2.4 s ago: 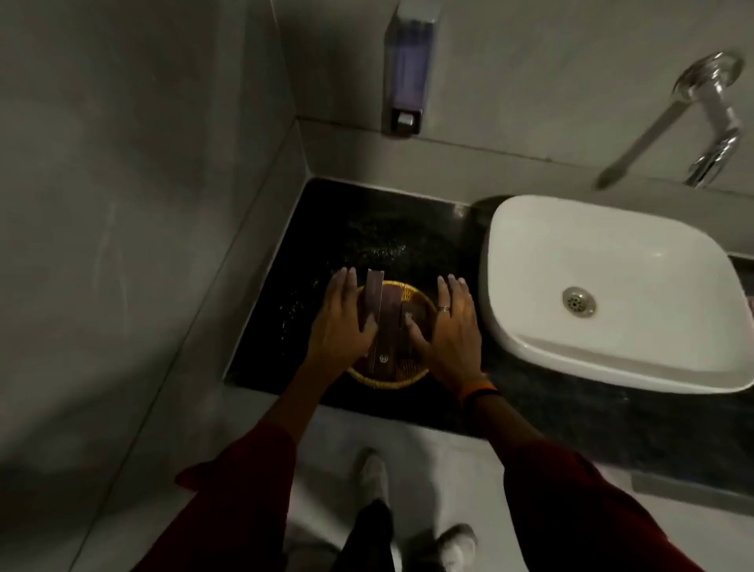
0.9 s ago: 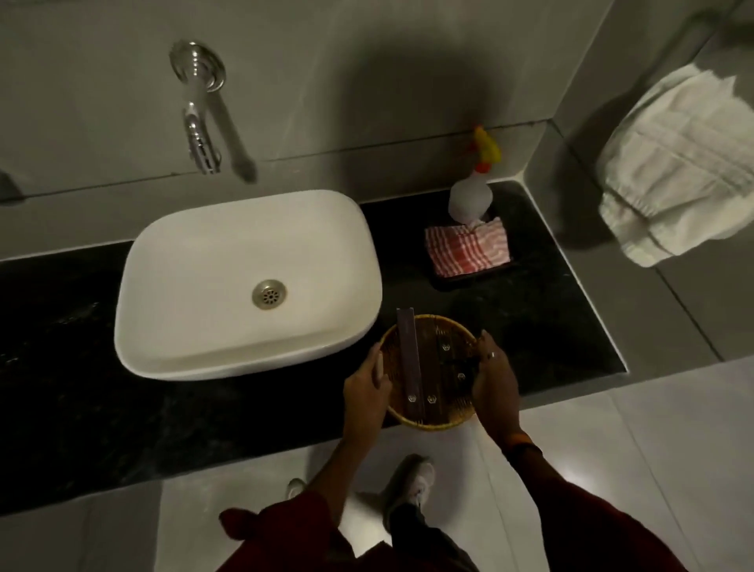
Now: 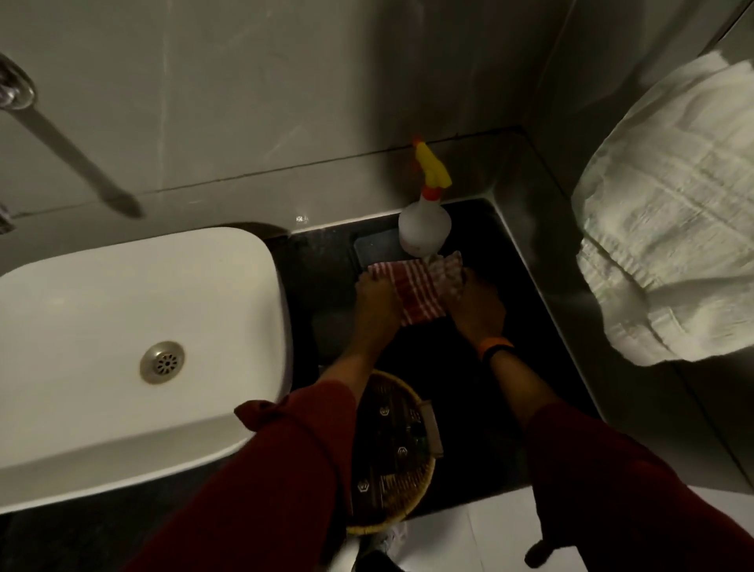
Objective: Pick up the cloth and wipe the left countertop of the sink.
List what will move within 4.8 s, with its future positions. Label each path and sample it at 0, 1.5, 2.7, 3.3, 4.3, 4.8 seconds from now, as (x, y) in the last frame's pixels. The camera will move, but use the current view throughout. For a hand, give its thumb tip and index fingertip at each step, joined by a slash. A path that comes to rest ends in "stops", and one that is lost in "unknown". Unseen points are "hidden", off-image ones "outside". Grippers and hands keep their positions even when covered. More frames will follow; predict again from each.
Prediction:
red and white checked cloth: (416, 289) outside outside outside outside outside
left hand: (393, 289)/(390, 280) outside outside outside outside outside
right hand: (441, 276)/(451, 269) outside outside outside outside outside

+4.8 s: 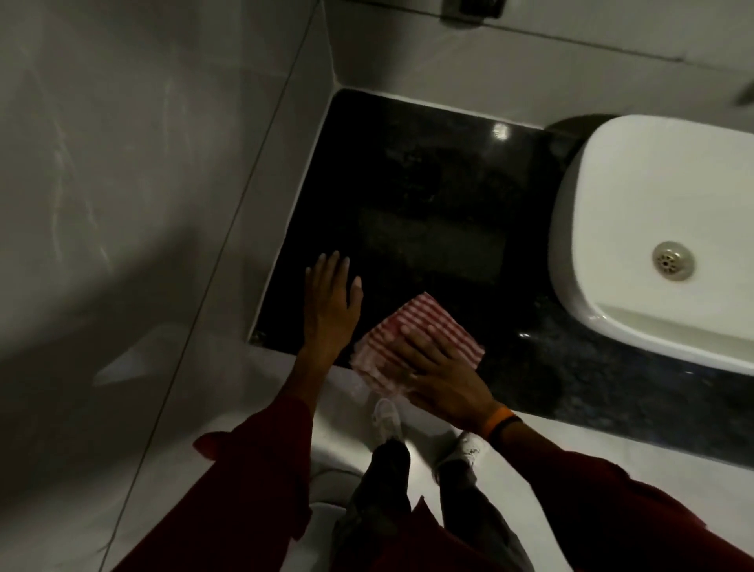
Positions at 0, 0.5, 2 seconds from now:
red and white checked cloth: (416, 346) (468, 399) (445, 166)
left hand: (353, 278)/(343, 256) (388, 290)/(379, 260) (385, 291)/(376, 257)
right hand: (403, 391)/(384, 356) (468, 386)/(452, 380) (413, 183)/(427, 149)

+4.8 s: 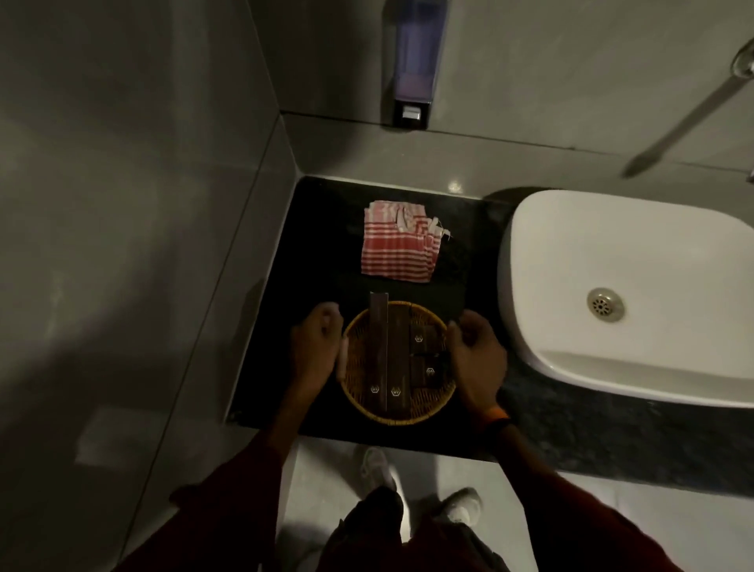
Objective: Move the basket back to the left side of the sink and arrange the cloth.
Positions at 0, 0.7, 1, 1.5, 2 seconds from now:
red and white checked cloth: (402, 242) (404, 244) (465, 237) outside outside
left hand: (336, 315)/(339, 309) (381, 228)/(386, 225) (438, 220)/(438, 206) outside outside
right hand: (453, 324)/(463, 315) (425, 241)/(420, 240) (489, 243)/(485, 228) outside outside

